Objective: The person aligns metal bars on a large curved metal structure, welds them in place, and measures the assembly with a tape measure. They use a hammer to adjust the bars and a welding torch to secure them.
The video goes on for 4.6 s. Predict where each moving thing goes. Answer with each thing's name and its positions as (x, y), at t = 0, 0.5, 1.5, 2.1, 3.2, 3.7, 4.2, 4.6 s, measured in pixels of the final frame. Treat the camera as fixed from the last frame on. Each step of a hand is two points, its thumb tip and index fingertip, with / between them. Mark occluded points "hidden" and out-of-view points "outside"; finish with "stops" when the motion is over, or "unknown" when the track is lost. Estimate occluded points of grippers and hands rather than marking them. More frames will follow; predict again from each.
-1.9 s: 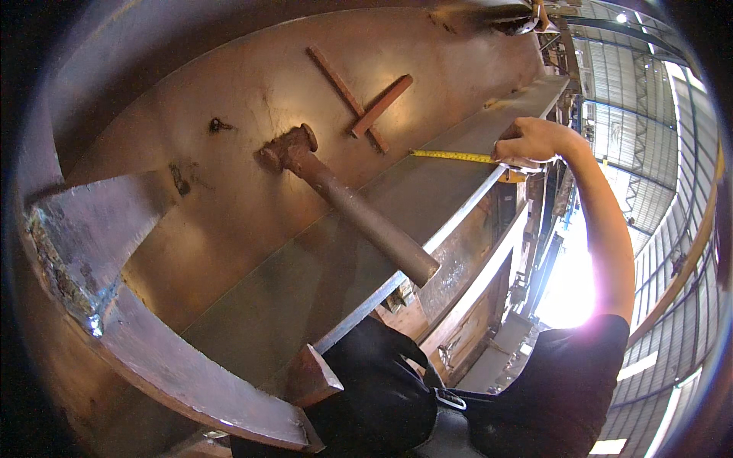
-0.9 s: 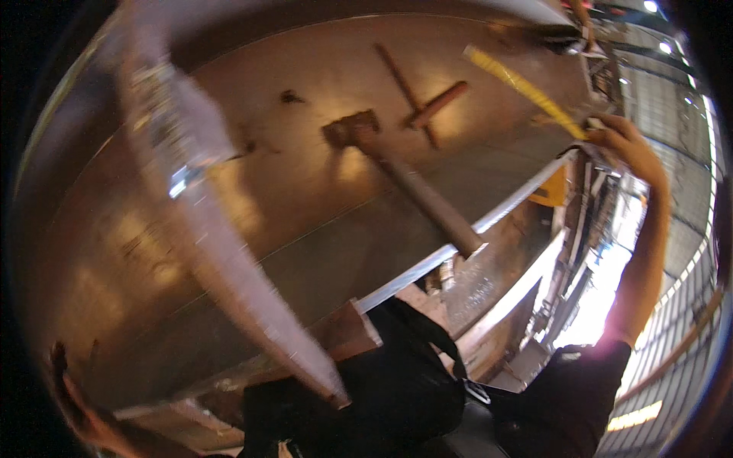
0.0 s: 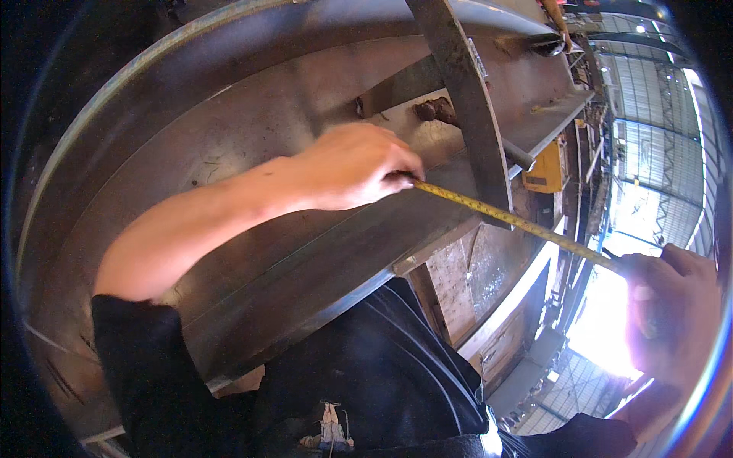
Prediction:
yellow and silver tape measure: (647, 300) (546, 254) (519, 259) (558, 255) (171, 326) (171, 343) (173, 363) (213, 315)
white chalk stick: hidden (522, 245) (492, 251) (567, 238) (496, 115) (517, 90) (497, 132) (474, 111)
left hand: (406, 188)/(408, 179) (389, 213)/(399, 206) (375, 208)/(383, 206) (394, 229)/(404, 190) (184, 331)/(158, 328) unknown
right hand: (628, 324)/(638, 271) (501, 281)/(533, 233) (491, 274)/(513, 253) (533, 293)/(543, 190) (506, 116)/(500, 115) (521, 95)/(516, 93) (500, 130)/(499, 126) (487, 114)/(478, 109)

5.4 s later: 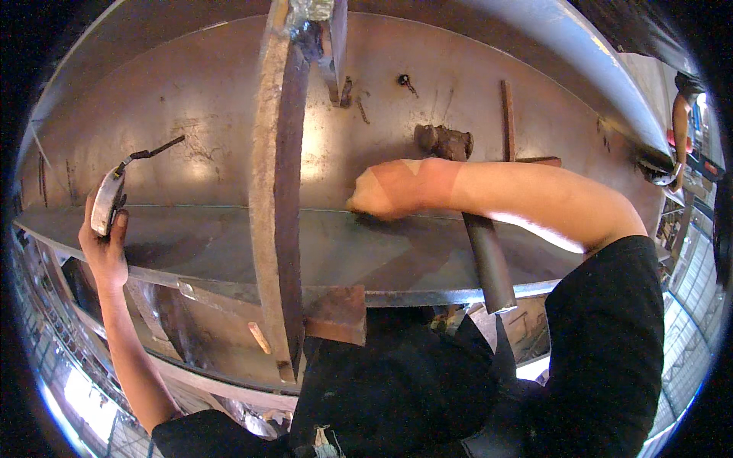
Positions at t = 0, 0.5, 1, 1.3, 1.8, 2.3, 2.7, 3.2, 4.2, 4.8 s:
yellow and silver tape measure: (108, 203) (115, 204) (88, 245) (49, 281) (43, 289) (30, 194) (45, 211) (98, 205) (109, 179) (92, 181)
rusty steel hammer: (476, 224) (476, 224) (528, 256) outside (117, 148) hidden hidden hidden hidden hidden
white chalk stick: (502, 150) (499, 129) (540, 201) hidden (122, 136) hidden (61, 204) (66, 217) (70, 193) (62, 194)
left hand: (118, 209)/(105, 183) (130, 212)/(111, 180) (106, 254)/(64, 219) (56, 293)/(40, 258) (45, 295)/(43, 278) (36, 209)/(32, 185) (37, 149)/(38, 141) (83, 99)/(87, 92) (90, 76)/(92, 73) (78, 84)/(80, 79)
right hand: (376, 209)/(372, 205) (485, 162)/(487, 142) (523, 233)/(530, 209) outside/(651, 378) (123, 155)/(124, 127) unknown

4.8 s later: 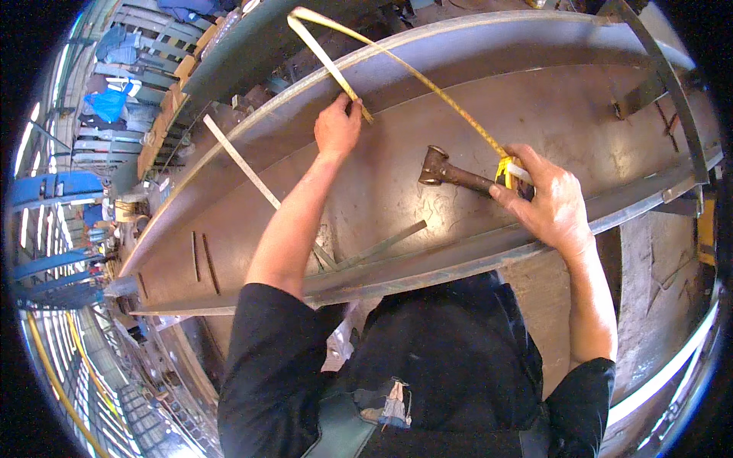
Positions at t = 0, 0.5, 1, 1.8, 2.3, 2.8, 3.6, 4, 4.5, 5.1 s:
yellow and silver tape measure: (514, 179) (618, 246) (567, 283) (629, 194) (626, 210) (632, 212) (448, 171) (350, 255) (299, 252) (304, 250)
rusty steel hammer: (463, 177) (463, 177) (463, 177) (454, 162) (453, 146) (461, 148) (457, 153) stops
white chalk stick: (519, 173) hidden hidden hidden hidden hidden (497, 94) (547, 214) (554, 211) (393, 112)
left hand: (357, 102)/(349, 101) (371, 192)/(374, 187) (459, 244)/(465, 238) (458, 177)/(465, 162) (451, 167)/(463, 141) (449, 168)/(461, 141) (416, 200)/(422, 147) (354, 274)/(333, 258) (306, 263)/(286, 264) (315, 258)/(295, 260)
right hand: (499, 189)/(513, 149) (647, 282)/(648, 191) (504, 337)/(556, 264) (616, 213)/(639, 199) (610, 222)/(637, 217) (614, 230)/(648, 225) (485, 101)/(480, 110) (558, 208)/(555, 207) (563, 197)/(563, 195) (412, 120)/(413, 117)

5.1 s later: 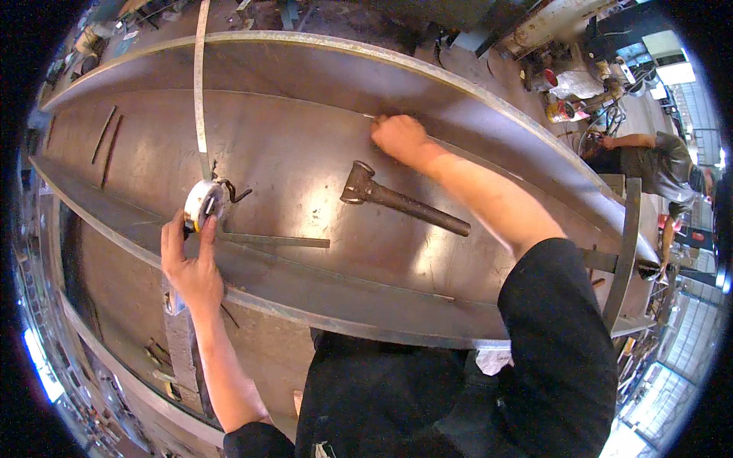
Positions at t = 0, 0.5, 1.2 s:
yellow and silver tape measure: (205, 206) (218, 197) (121, 341)
rusty steel hammer: (399, 202) (399, 202) (424, 199)
white chalk stick: (372, 118) (445, 184) (440, 214)
left hand: (211, 222)/(190, 211) (216, 218)/(198, 197) (118, 358)/(110, 343)
right hand: (383, 138)/(386, 135) (453, 194)/(459, 178) (437, 219)/(443, 197)

